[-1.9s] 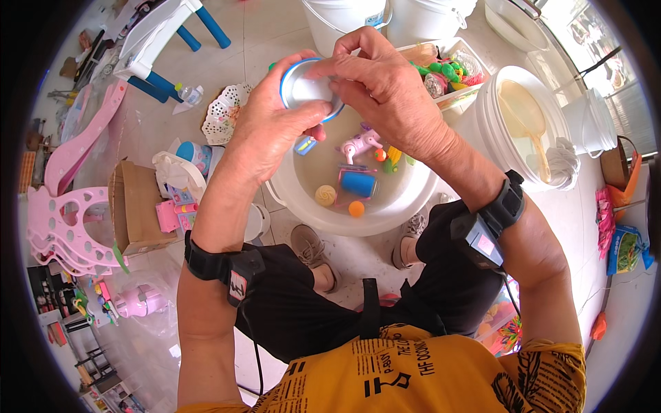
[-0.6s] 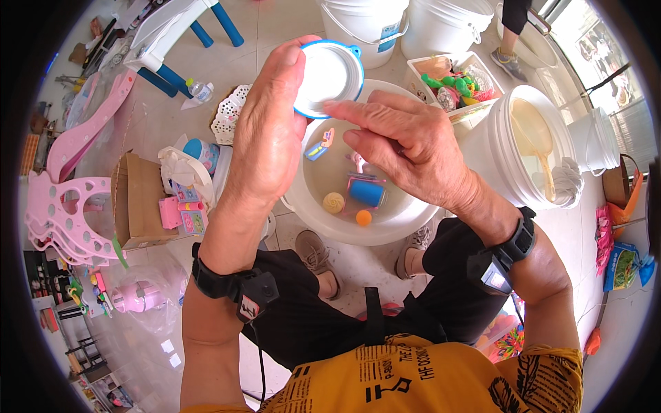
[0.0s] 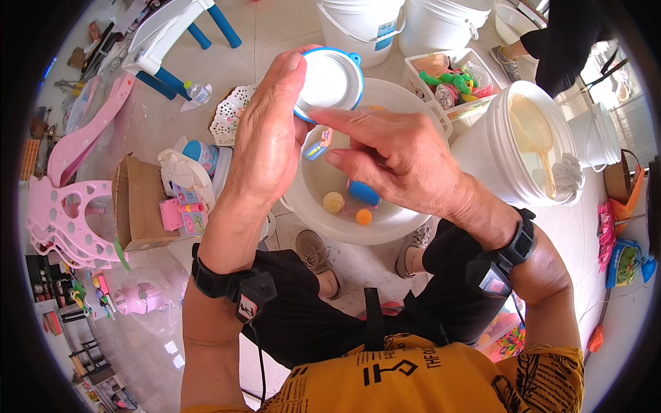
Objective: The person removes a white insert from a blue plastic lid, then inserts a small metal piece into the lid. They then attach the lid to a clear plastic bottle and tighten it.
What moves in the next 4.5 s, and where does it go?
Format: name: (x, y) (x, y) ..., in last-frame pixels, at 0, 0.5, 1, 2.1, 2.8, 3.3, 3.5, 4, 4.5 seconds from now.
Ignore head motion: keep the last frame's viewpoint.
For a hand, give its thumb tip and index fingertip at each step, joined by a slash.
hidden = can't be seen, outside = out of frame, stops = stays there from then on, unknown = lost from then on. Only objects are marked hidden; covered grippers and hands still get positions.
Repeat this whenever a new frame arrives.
blue dome-shaped lid with white insert: (328, 85) (327, 89) (333, 87) (363, 92) (356, 93) (348, 104) (351, 98) (348, 89) (347, 89)
left hand: (285, 54)/(323, 49) (289, 57)/(325, 53) (290, 56)/(327, 55) (339, 98)/(343, 69) (327, 95)/(335, 66) (326, 105)/(333, 81) (332, 98)/(336, 71) (334, 94)/(332, 66) (336, 95)/(334, 72)
right hand: (338, 156)/(313, 109) (328, 173)/(311, 113) (323, 180)/(308, 102) (371, 75)/(373, 81) (365, 93)/(374, 78) (360, 109)/(361, 84) (366, 102)/(362, 78) (375, 93)/(370, 72) (375, 91)/(372, 68)

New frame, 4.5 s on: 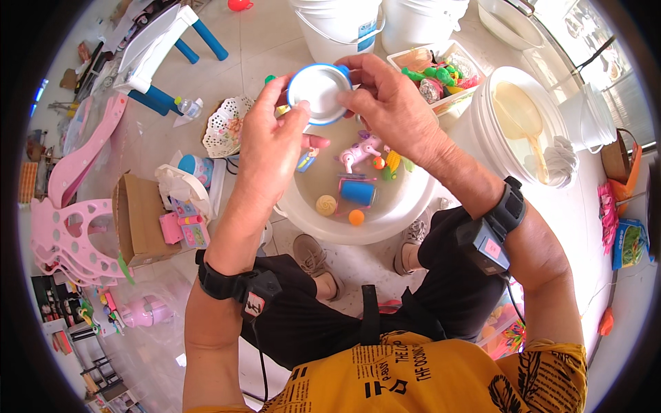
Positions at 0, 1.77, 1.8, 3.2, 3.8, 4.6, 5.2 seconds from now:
blue dome-shaped lid with white insert: (319, 94) (310, 105) (311, 105) (325, 113) (299, 96) (291, 100) (288, 109)
small metal clip with grey strap: hidden hidden hidden hidden (346, 123) (323, 105) (364, 161)
brown antler-shaped plastic piece: hidden hidden hidden hidden hidden (333, 115) (321, 123)
left hand: (308, 101)/(306, 79) (302, 97)/(301, 73) (299, 96)/(301, 71) (318, 122)/(327, 78) (304, 91)/(293, 66) (271, 73)/(305, 85) (271, 75)/(295, 82)
right hand: (346, 93)/(343, 70) (336, 94)/(320, 83) (336, 93)/(320, 82) (323, 114)/(321, 110) (328, 92)/(314, 84) (320, 109)/(312, 85) (368, 152)/(363, 154)

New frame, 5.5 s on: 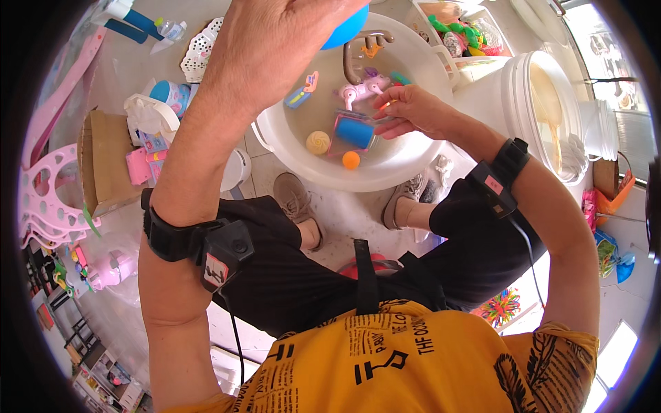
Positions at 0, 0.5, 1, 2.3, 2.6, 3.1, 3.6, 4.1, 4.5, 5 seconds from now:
blue dome-shaped lid with white insert: (346, 25) (322, 57) (325, 29) (323, 23) (335, 35) (355, 38) (372, 43) (358, 57) (353, 81) (349, 90)
small metal clip with grey strap: (384, 117) (397, 85) (402, 39) (428, 23) (419, 31) (417, 46) (422, 54) (414, 32) (393, 45) hidden
brown antler-shaped plastic piece: (360, 52) (327, 117) (352, 83) (291, 83) (334, 103) (399, 90) (382, 100) (365, 109) (338, 125) (340, 136)
left hand: outside (339, 5)/(369, 36) outside/(365, 5) outside outside (376, 59)/outside (386, 74)/(432, 2) (396, 29)/(393, 14) (392, 52)/(391, 47) (377, 32)/(367, 55)
right hand: (382, 112)/(375, 110) (437, 63)/(398, 67) (445, 42)/(412, 30) (441, 9)/(425, 1) (433, 18)/(415, 12) (429, 25)/(411, 25) (434, 25)/(406, 32) (435, 30)/(411, 23) (410, 47)/(404, 43) (392, 52)/(388, 40)

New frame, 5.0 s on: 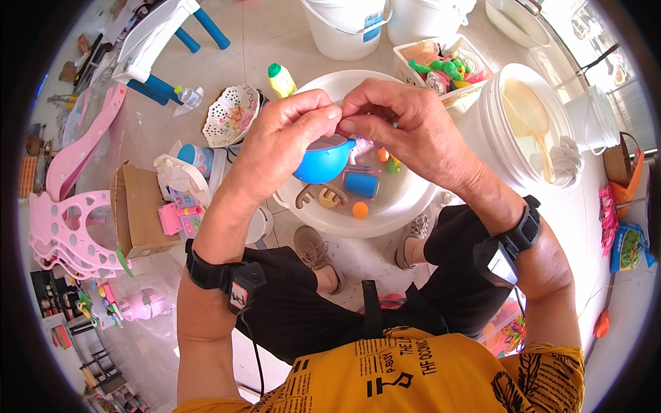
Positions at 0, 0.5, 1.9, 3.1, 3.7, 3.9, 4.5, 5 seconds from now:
blue dome-shaped lid with white insert: (322, 159) (322, 154) (305, 131) (314, 141) (311, 140) (311, 139) (329, 162) (304, 132)
small metal clip with grey strap: hidden hidden (340, 107) (360, 157) (353, 140) (353, 139) (353, 135) (353, 132)
brown antler-shaped plastic piece: (320, 194) (323, 192) (333, 171) (335, 169) (333, 180) (332, 183) (330, 194) (340, 176)
left hand: (334, 110)/(332, 128) (324, 102)/(331, 117) (289, 74)/(316, 84) (316, 94)/(324, 95) (333, 119)/(337, 101) (337, 118)/(336, 104) (334, 101)/(340, 120) (264, 65)/(301, 89)
right hand: (347, 124)/(345, 113) (347, 113)/(345, 109) (347, 114)/(343, 114) (357, 123)/(352, 126) (358, 113)/(353, 113) (353, 120)/(353, 114) (349, 124)/(349, 118) (356, 104)/(354, 111)

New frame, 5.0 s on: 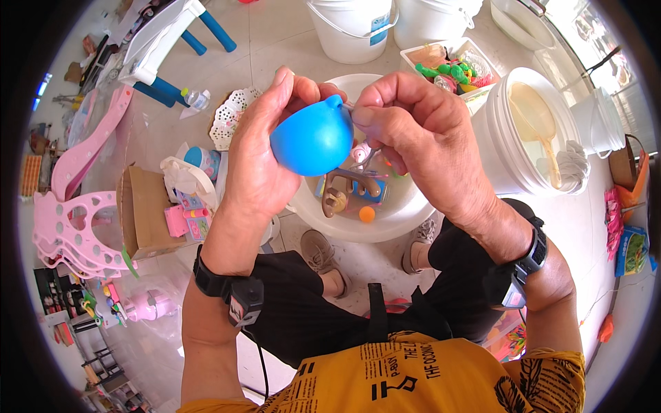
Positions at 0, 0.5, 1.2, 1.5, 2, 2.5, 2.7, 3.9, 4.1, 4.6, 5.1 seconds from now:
blue dome-shaped lid with white insert: (313, 139) (315, 137) (320, 140) (322, 141) (322, 141) (323, 141) (323, 141) (330, 141) (325, 143) (331, 225) (359, 315)
small metal clip with grey strap: (362, 139) (362, 133) (364, 136) (365, 136) (360, 134) hidden hidden (362, 165) hidden hidden hidden
brown antler-shaped plastic piece: (348, 184) (353, 181) (358, 179) (357, 177) (357, 175) (355, 173) (355, 172) hidden hidden hidden hidden
left hand: (272, 71)/(309, 95) (276, 71)/(313, 95) (285, 75)/(315, 98) (289, 76)/(317, 102) (292, 77)/(316, 102) (297, 78)/(315, 103) (300, 79)/(316, 103) (329, 126)/(331, 114) (330, 125)/(332, 109) (339, 209)/(339, 194) (357, 305)/(360, 299)
right hand: (365, 112)/(362, 118) (360, 109)/(361, 112) (363, 111)/(364, 117) (366, 114)/(366, 121) (363, 116)/(364, 121) (361, 115)/(361, 117) (362, 119)/(360, 118) (363, 133)/(355, 128) (367, 134)/(359, 126) (372, 219)/(367, 206) (375, 305)/(371, 297)

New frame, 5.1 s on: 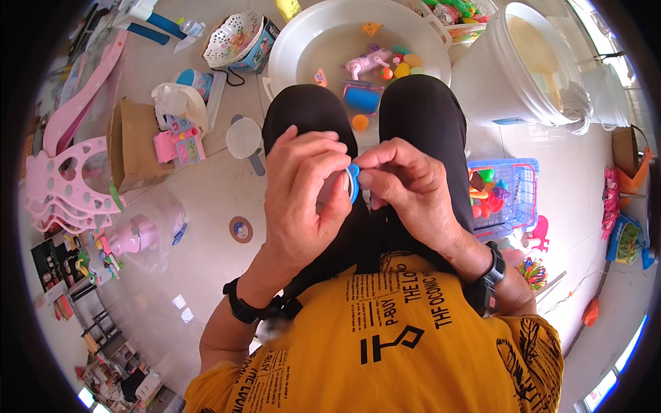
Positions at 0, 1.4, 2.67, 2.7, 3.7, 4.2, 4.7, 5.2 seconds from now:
blue dome-shaped lid with white insert: (346, 184) (342, 185) (333, 180) (334, 181) (343, 202) (353, 242) (356, 242) (362, 253)
small metal clip with grey strap: hidden (363, 196) (365, 187) (365, 188) (374, 217) (382, 255) (390, 259) hidden
left hand: (344, 174)/(347, 158) (334, 176)/(339, 149) (353, 200)/(339, 155) (353, 200)/(340, 155) (328, 186)/(337, 172) (344, 232)/(349, 205) (349, 235)/(349, 206) (352, 247)/(361, 230)
right hand: (365, 174)/(361, 166) (359, 168)/(357, 160) (363, 167)/(363, 170) (363, 168)/(363, 171) (363, 180)/(365, 180) (370, 231)/(371, 220) (376, 236)/(379, 229) (379, 238)/(382, 232)

